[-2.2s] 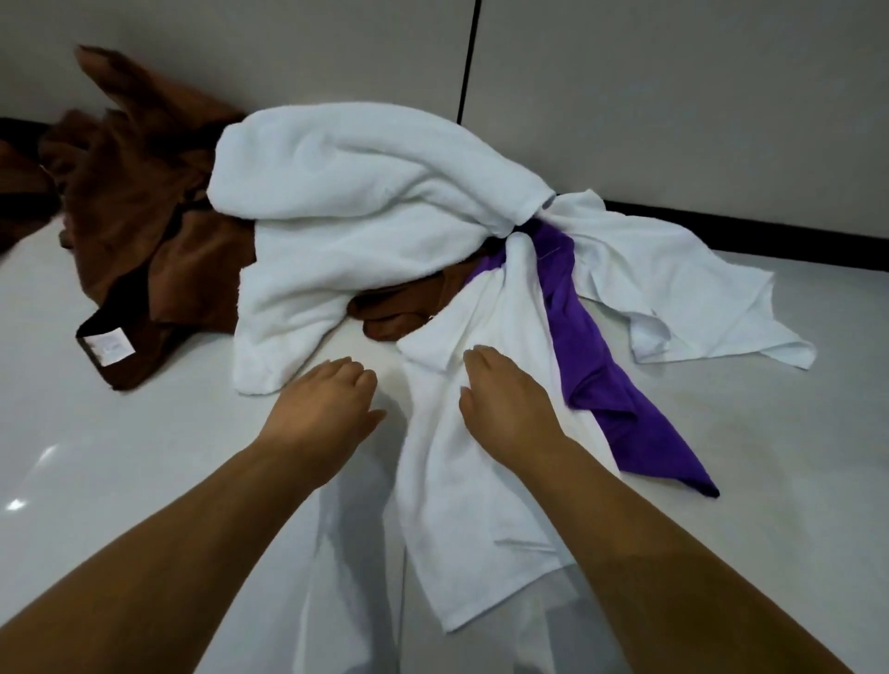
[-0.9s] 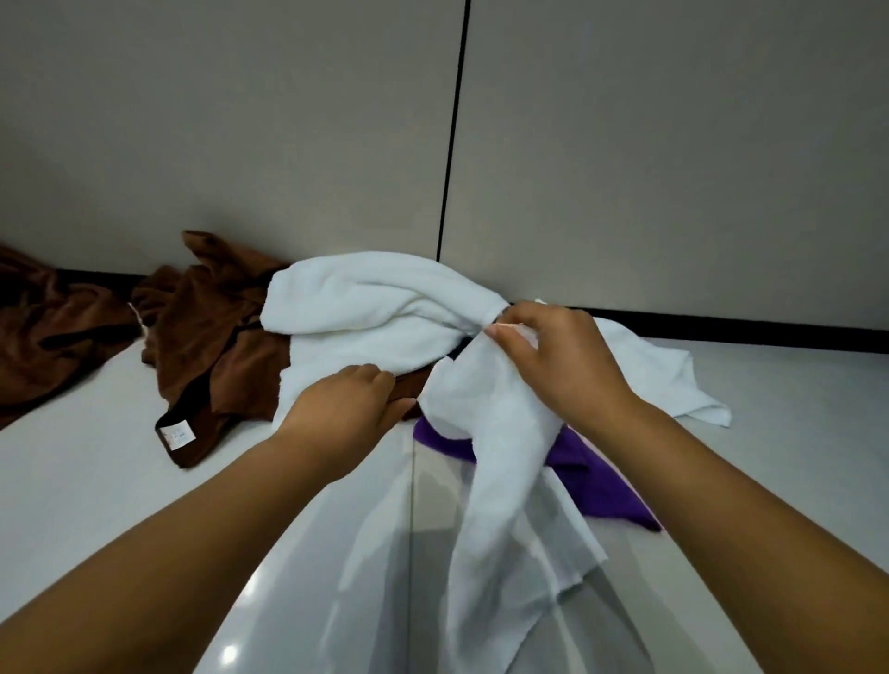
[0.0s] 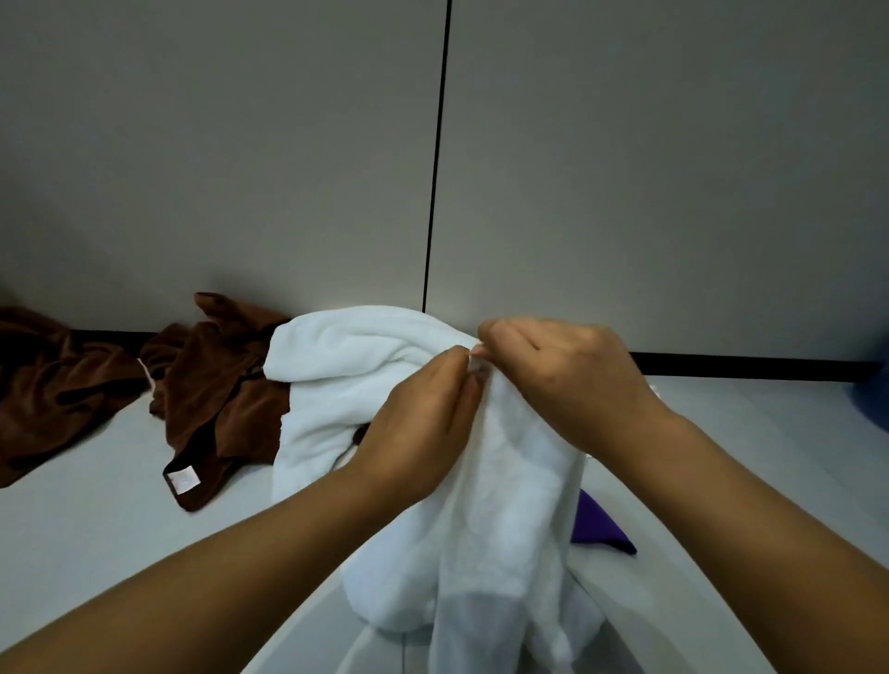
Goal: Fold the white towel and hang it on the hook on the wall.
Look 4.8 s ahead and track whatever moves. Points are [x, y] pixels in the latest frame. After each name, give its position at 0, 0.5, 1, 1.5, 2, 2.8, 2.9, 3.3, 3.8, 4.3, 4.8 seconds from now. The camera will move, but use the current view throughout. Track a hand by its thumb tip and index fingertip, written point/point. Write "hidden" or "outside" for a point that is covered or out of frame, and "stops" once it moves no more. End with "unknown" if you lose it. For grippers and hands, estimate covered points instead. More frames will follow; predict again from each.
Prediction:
white towel: [486, 528] [470, 516] [469, 492] [469, 419] [490, 422] [434, 479] [430, 473] [433, 453] [448, 459] [449, 476] [446, 500]
left hand: [484, 363]/[479, 391] [456, 363]/[418, 386] [436, 347]/[387, 379] [311, 357]/[313, 366] [257, 372]/[271, 394] [244, 323]/[218, 381] [232, 320]/[209, 379] [177, 311]/[165, 372] [135, 337]/[136, 388] [163, 360]/[171, 398] [380, 334]/[373, 357]
right hand: [488, 342]/[495, 345] [499, 365]/[512, 371] [512, 345]/[514, 342] [619, 263]/[634, 288] [630, 280]/[638, 308] [587, 421]/[632, 430] [624, 452]/[644, 430] [674, 413]/[673, 407] unknown

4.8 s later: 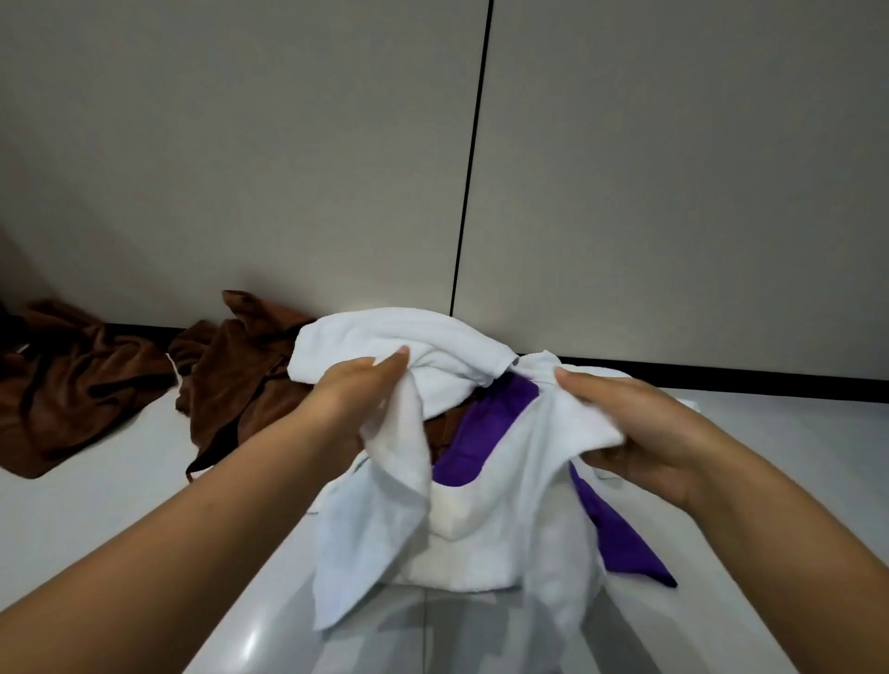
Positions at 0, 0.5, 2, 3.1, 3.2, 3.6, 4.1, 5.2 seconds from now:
white towel: [479, 528] [479, 513] [400, 501] [398, 503] [404, 495] [403, 508] [390, 495] [407, 488]
left hand: [411, 342]/[403, 367] [497, 368]/[521, 384] [410, 314]/[459, 320] [334, 294]/[389, 278] [310, 297]/[361, 277] [209, 355]/[250, 329] [171, 359]/[207, 335] [177, 363]/[216, 338]
right hand: [548, 376]/[533, 390] [520, 360]/[505, 374] [391, 418]/[413, 392] [470, 558]/[442, 551] [509, 542]/[473, 532] [606, 456]/[593, 442] [581, 419]/[540, 426] [567, 397]/[629, 423]

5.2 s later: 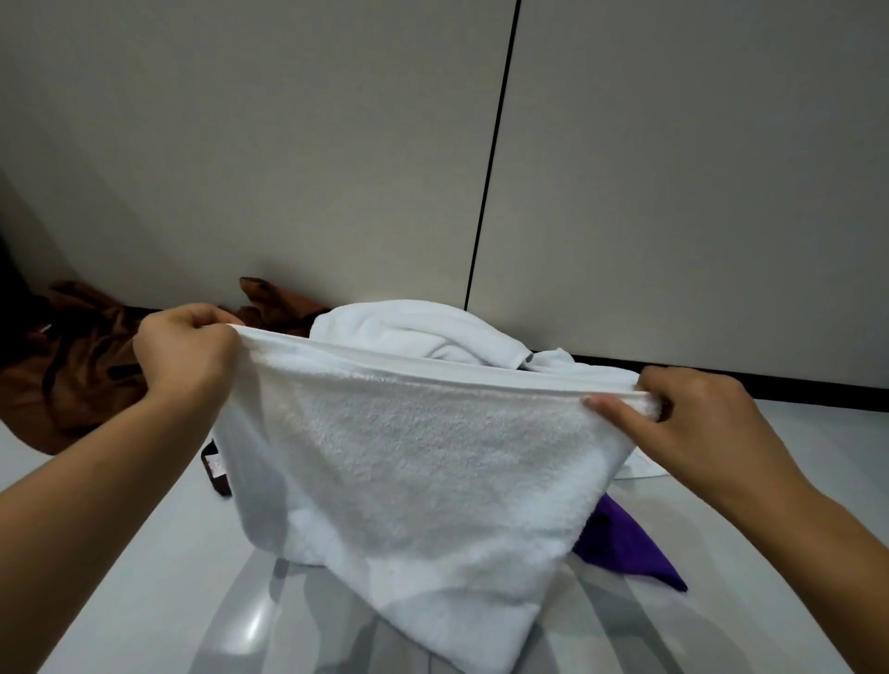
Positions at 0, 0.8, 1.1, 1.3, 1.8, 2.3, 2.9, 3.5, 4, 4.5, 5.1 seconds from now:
white towel: [424, 479] [494, 457] [480, 459] [478, 478] [504, 516] [462, 506] [428, 453] [463, 444] [494, 516] [510, 500] [456, 477]
left hand: [199, 346]/[238, 322] [247, 338]/[283, 318] [235, 366]/[273, 352] [260, 434]/[280, 437] [548, 325]/[517, 379] [482, 266]/[479, 309] [249, 215]/[261, 268] [267, 328]/[266, 375] [413, 429]/[440, 415] [530, 384]/[484, 422] [448, 339]/[380, 359]
right hand: [589, 394]/[652, 423] [705, 333]/[722, 305] [717, 307]/[708, 322] [648, 313]/[645, 320] [550, 315]/[535, 332] [498, 369]/[471, 382] [556, 396]/[582, 430] [575, 338]/[585, 351] [505, 354]/[521, 367] [556, 330]/[564, 339] [540, 367]/[560, 372]

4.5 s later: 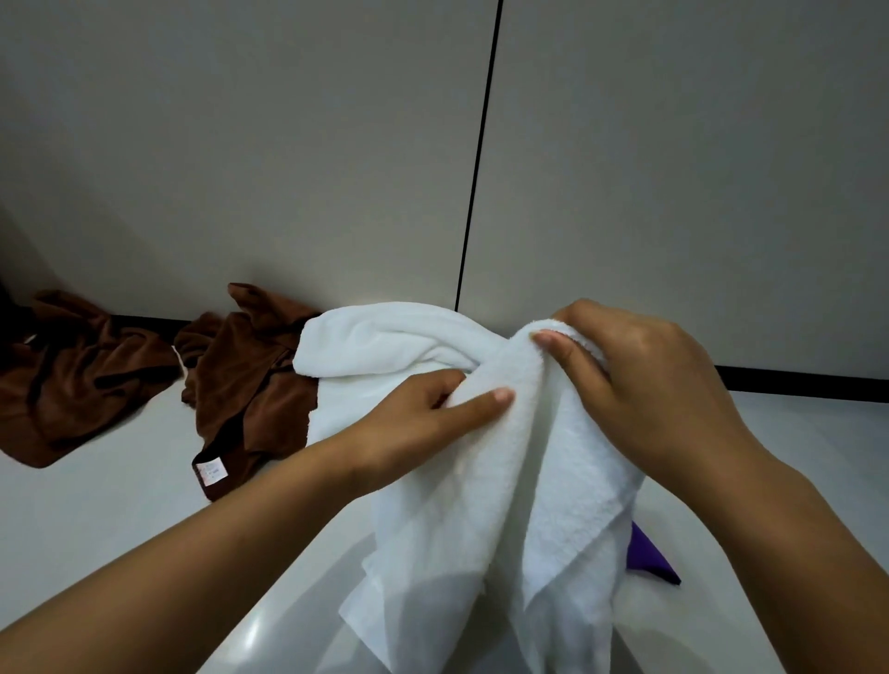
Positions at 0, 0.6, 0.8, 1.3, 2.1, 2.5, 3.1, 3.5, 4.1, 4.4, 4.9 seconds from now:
white towel: [500, 500] [447, 479] [420, 480] [415, 480] [434, 438] outside hidden hidden hidden hidden hidden
left hand: [518, 384]/[473, 423] [436, 342]/[368, 363] [463, 352]/[404, 375] [446, 331]/[383, 350] [464, 324]/[413, 330] outside unknown
right hand: [542, 331]/[551, 339] [528, 367]/[548, 372] [465, 394]/[480, 376] [481, 336]/[485, 371] [481, 326]/[510, 355] outside unknown

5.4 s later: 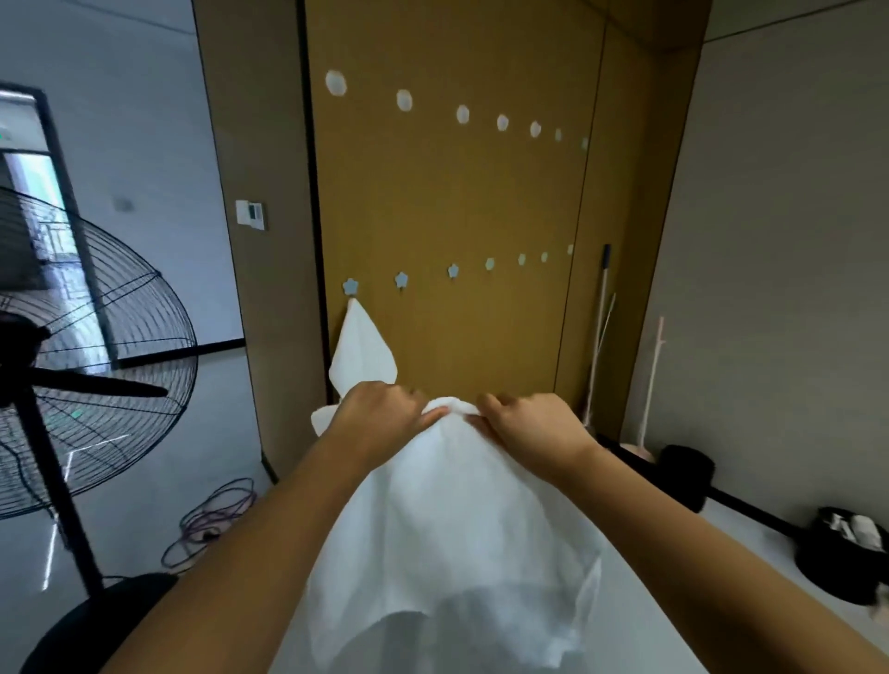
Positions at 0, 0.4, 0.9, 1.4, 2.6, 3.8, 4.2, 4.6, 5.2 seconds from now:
white towel: [451, 528] [494, 412] [472, 372] [436, 337] [418, 325] [417, 339] stops
left hand: [440, 404]/[401, 415] [479, 329]/[450, 337] [460, 314]/[437, 331] [431, 294]/[411, 306] [397, 289]/[391, 298] [401, 316]/[401, 313] [411, 328]/[400, 331] [410, 338]/[402, 348] [428, 345]/[406, 365]
right hand: [467, 411]/[481, 398] [497, 328]/[504, 326] [469, 320]/[471, 319] [438, 299]/[439, 299] [406, 301]/[417, 297] [412, 315]/[409, 315] [410, 339]/[408, 340] [410, 343]/[410, 344] [432, 352]/[432, 351]

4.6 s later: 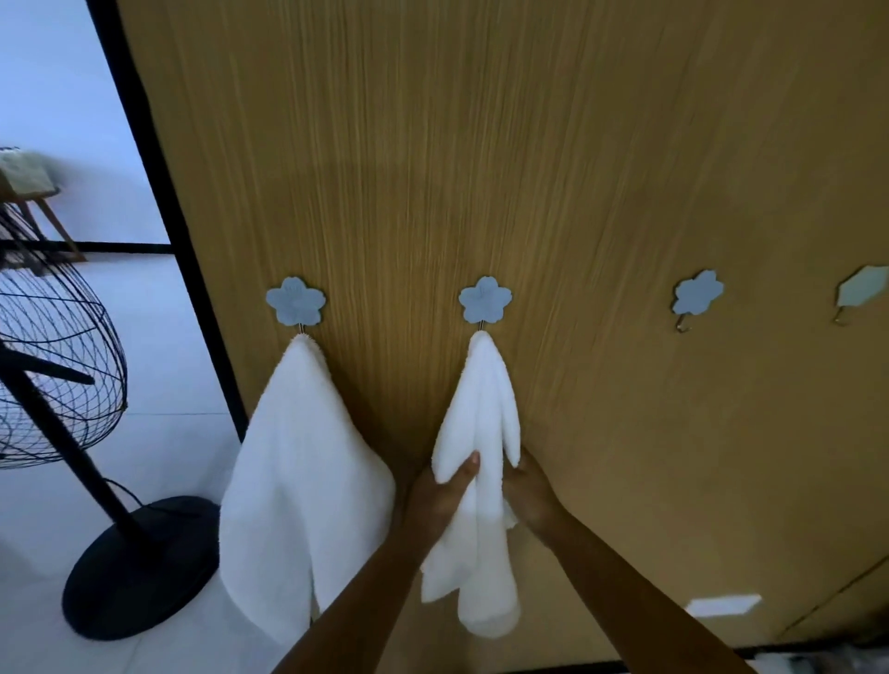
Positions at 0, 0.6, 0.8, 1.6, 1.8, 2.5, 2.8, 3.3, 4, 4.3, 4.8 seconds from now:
left hand: [479, 452]/[466, 454] [503, 517]/[449, 509] [510, 613]/[483, 632] outside unknown
right hand: [482, 458]/[477, 463] [522, 519]/[532, 500] [550, 583]/[561, 542] outside unknown

